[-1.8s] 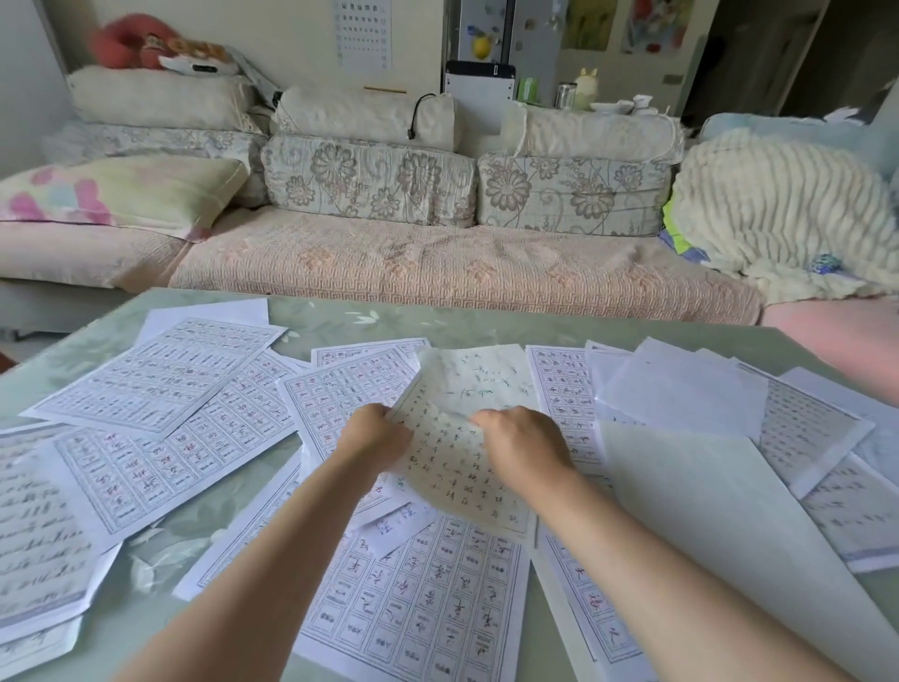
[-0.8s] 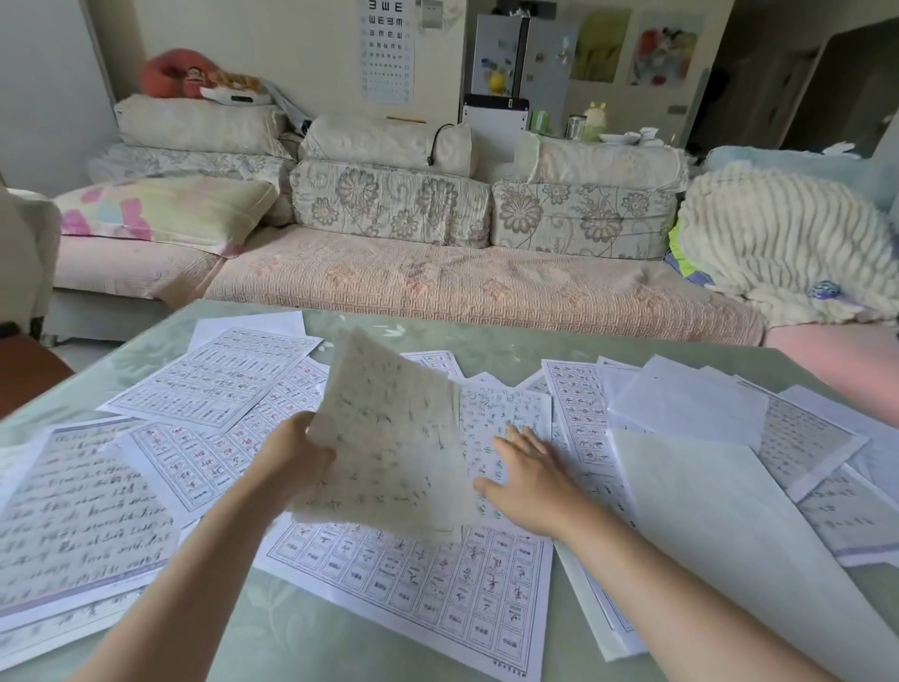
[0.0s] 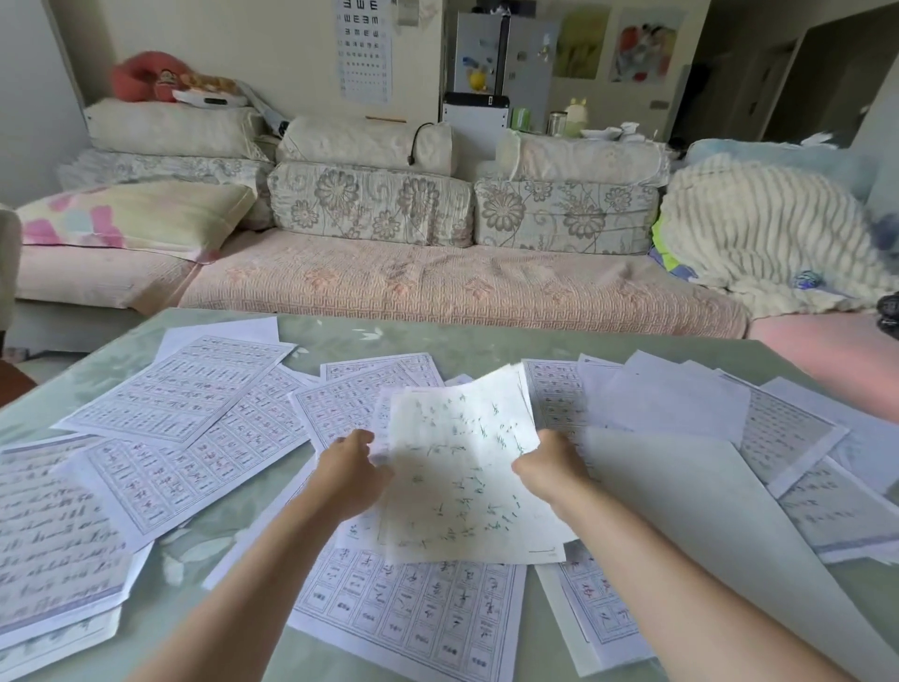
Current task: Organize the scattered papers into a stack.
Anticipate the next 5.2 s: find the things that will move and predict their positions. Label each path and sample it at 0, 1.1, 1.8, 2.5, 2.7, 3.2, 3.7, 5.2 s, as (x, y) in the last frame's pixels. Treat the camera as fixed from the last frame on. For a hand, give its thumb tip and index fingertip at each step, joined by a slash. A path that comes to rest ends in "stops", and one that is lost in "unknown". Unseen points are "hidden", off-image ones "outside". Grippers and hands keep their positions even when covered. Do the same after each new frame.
cream sheets with green handwriting: (464, 471) (402, 435) (386, 430) (437, 381) (444, 396) (454, 374) (526, 430) (692, 513)
grid sheet with red characters: (354, 404) hidden (314, 303) (405, 214) hidden hidden hidden hidden
left hand: (387, 463)/(370, 435) (314, 414)/(307, 422) (314, 408)/(312, 400) (382, 357)/(360, 327) (386, 368)/(371, 348) (389, 376)/(379, 354) (469, 410)/(462, 409) (427, 462)/(408, 422)
right hand: (521, 465)/(524, 451) (438, 414)/(443, 399) (422, 400)/(428, 390) (488, 363)/(499, 333) (499, 382)/(507, 355) (516, 385)/(517, 359) (594, 430)/(589, 402) (474, 482)/(480, 438)

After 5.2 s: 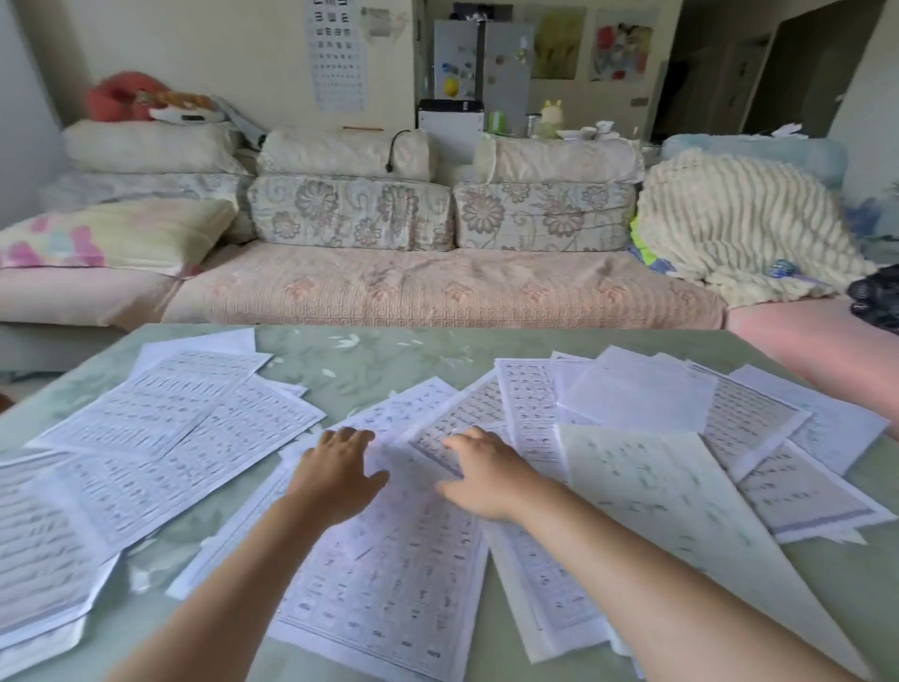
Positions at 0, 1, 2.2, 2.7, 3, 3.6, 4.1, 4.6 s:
handwritten sheets with a purple border: (461, 419) (461, 419) (363, 428) (392, 545) (396, 556) (400, 542) (407, 464) (412, 464)
grid sheet with red characters: (176, 464) (176, 464) (176, 464) (176, 464) (176, 464) (166, 471) (170, 482) (227, 477)
white sheet with blue scribbles: (386, 499) (339, 503) (307, 574) (470, 585) (457, 600) (458, 580) (398, 600) (370, 576)
left hand: (390, 464)/(373, 425) (318, 455)/(318, 462) (271, 476)/(276, 454) (276, 482)/(265, 435) (294, 575)/(304, 483) (285, 502)/(251, 414) (224, 441)/(211, 425) (260, 491)/(270, 506)
right hand: (434, 480)/(443, 437) (357, 458)/(362, 461) (376, 433)/(414, 415) (403, 493)/(391, 483) (364, 506)/(372, 449) (385, 492)/(375, 480) (385, 451)/(398, 434) (400, 466)/(418, 456)

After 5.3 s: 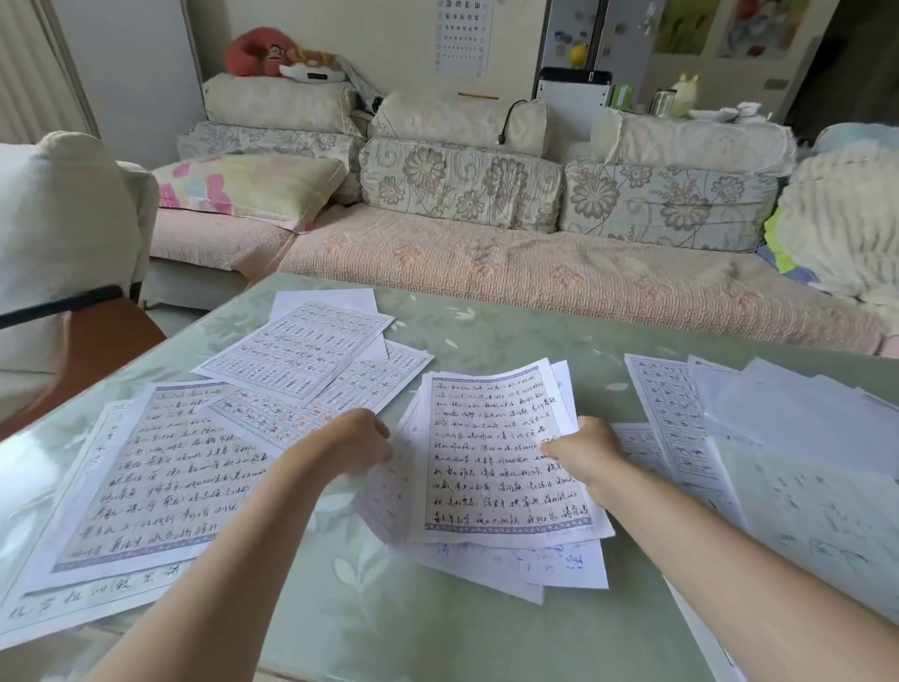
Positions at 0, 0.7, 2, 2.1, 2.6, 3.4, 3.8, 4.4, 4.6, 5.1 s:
handwritten sheets with a purple border: (503, 454) (477, 415) (541, 358) (564, 373) (821, 533) (885, 589) (861, 452) (868, 428) (839, 423) (804, 418)
white sheet with blue scribbles: (548, 565) (476, 563) hidden hidden hidden hidden hidden hidden hidden hidden
left hand: (380, 452)/(384, 443) (412, 429)/(422, 400) (480, 376)/(472, 357) (499, 385)/(496, 368) (730, 496)/(725, 482) (789, 546)/(730, 498) (786, 418)/(738, 421) (865, 240)/(810, 244) (782, 240)/(786, 235) (737, 402)/(722, 372)
right hand: (544, 450)/(549, 437) (539, 421)/(570, 395) (612, 398)/(606, 375) (637, 402)/(631, 380) outside/(874, 519) outside outside (883, 440)/outside (879, 443)/outside (879, 451)/(886, 412)

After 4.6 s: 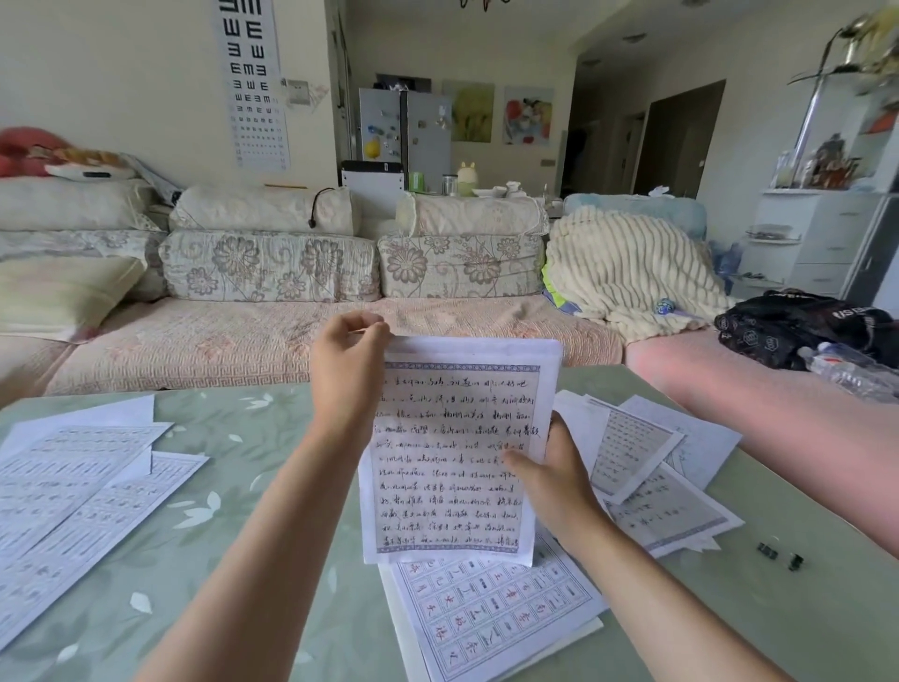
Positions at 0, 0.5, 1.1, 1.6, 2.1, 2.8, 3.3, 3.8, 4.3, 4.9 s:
handwritten sheets with a purple border: (457, 450) (452, 449) (315, 514) (257, 566) (270, 529) stops
blank white sheet: (583, 422) (583, 422) (583, 422) (583, 422) (583, 422) (540, 439) (514, 450) (447, 452) (435, 418) (556, 447)
bordered sheet of cursive handwriting: (632, 450) (632, 450) (632, 450) (632, 450) (632, 450) (632, 450) (632, 450) (564, 444) (563, 428) hidden
left hand: (384, 323)/(386, 319) (405, 448)/(395, 426) (242, 513)/(241, 505) (196, 570)/(166, 539) (284, 516)/(281, 492) (488, 438)/(465, 430) (493, 447)/(482, 439) (415, 457)/(413, 439) (394, 430)/(386, 423) (482, 463)/(483, 436)
right hand: (507, 454)/(512, 419) (512, 459)/(507, 429) (394, 503)/(413, 459) (332, 545)/(343, 521) (356, 494)/(363, 473) (549, 475)/(558, 446) (558, 484)/(551, 470) (546, 490)/(544, 463) (548, 420)/(511, 454) (600, 469)/(604, 460)

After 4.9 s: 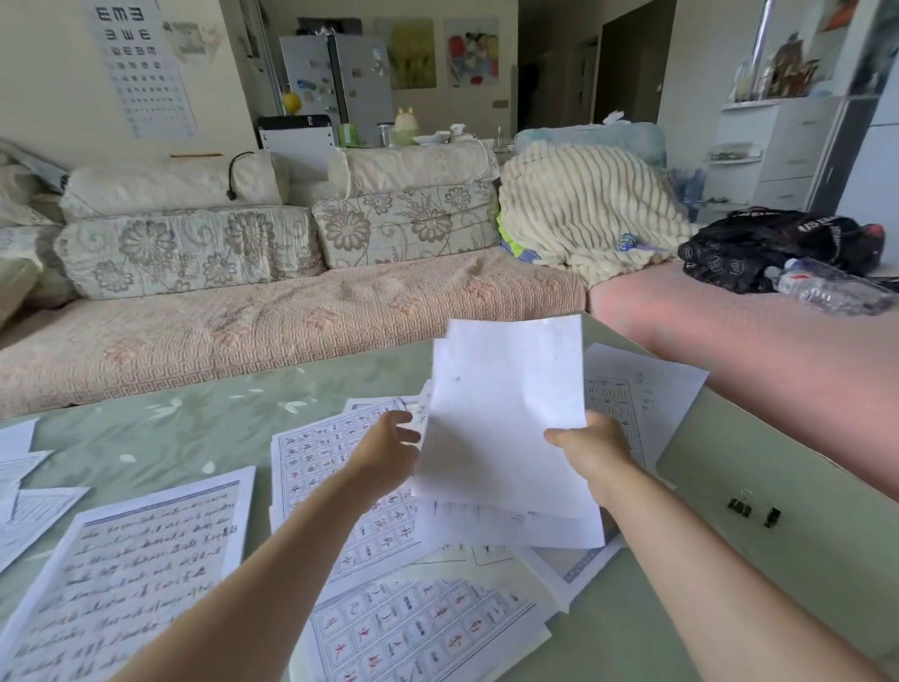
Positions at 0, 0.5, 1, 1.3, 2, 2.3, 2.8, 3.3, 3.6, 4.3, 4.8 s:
blank white sheet: (506, 415) (495, 430) (510, 414) (494, 440) (437, 449) (400, 480) (442, 490) (445, 494) (435, 484) (460, 506) (450, 458)
purple-bordered sheet with sparse writing: (576, 562) (576, 562) (576, 562) (576, 562) (576, 562) (559, 511) (596, 500) (558, 447) (522, 421) hidden hidden
grid sheet with red characters: (337, 485) (337, 485) (337, 485) (337, 485) (337, 485) (337, 485) (337, 485) (337, 485) (337, 485) (299, 496) (306, 509)
left hand: (409, 450)/(412, 417) (406, 437)/(396, 429) (402, 435)/(399, 438) (418, 424)/(415, 426) (384, 428)/(376, 414) (340, 470)/(345, 449) (387, 487)/(393, 469) (394, 488)/(391, 484) (373, 477)/(374, 471) (382, 524)/(362, 477) (352, 449)/(330, 462)
right hand: (547, 438)/(553, 426) (542, 430)/(544, 427) (565, 437)/(560, 426) (555, 446)/(551, 438) (498, 449)/(496, 447) (528, 474)/(563, 428) (581, 459)/(594, 456) (556, 446)/(553, 446) (512, 447)/(507, 448) (507, 476)/(509, 463) (502, 464)/(502, 440)

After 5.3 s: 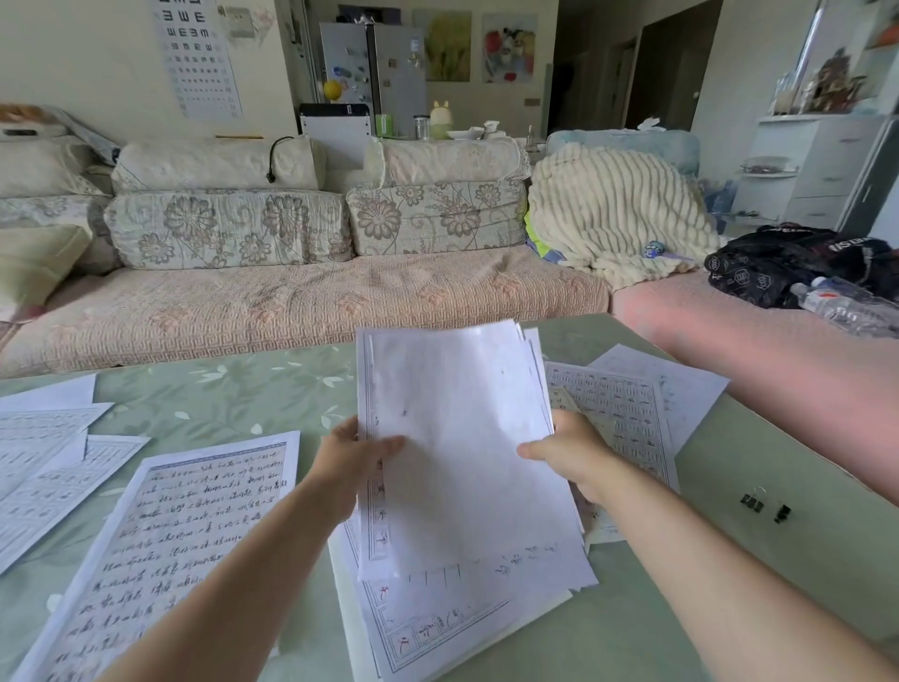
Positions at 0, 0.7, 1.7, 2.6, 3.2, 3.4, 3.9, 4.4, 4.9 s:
blank white sheet: (464, 443) (452, 396) (198, 534) (185, 539) stops
cream sheets with rows of characters: hidden (517, 483) (517, 483) (517, 483) (501, 457) (483, 461) (484, 441) (527, 473) (519, 461)
left hand: (405, 448)/(396, 433) (398, 375)/(382, 346) (110, 539)/(120, 538) (265, 471)/(265, 444) (426, 453)/(411, 456) (446, 455)/(426, 456) (426, 449)/(421, 438) (450, 451)/(438, 436) (465, 449)/(462, 432)
right hand: (514, 452)/(521, 425) (516, 392)/(521, 362) (289, 491)/(312, 464) (384, 462)/(389, 436) (497, 475)/(511, 437) (481, 483)/(484, 446) (514, 443)/(534, 430) (585, 479)/(588, 470) (563, 460)/(590, 449)

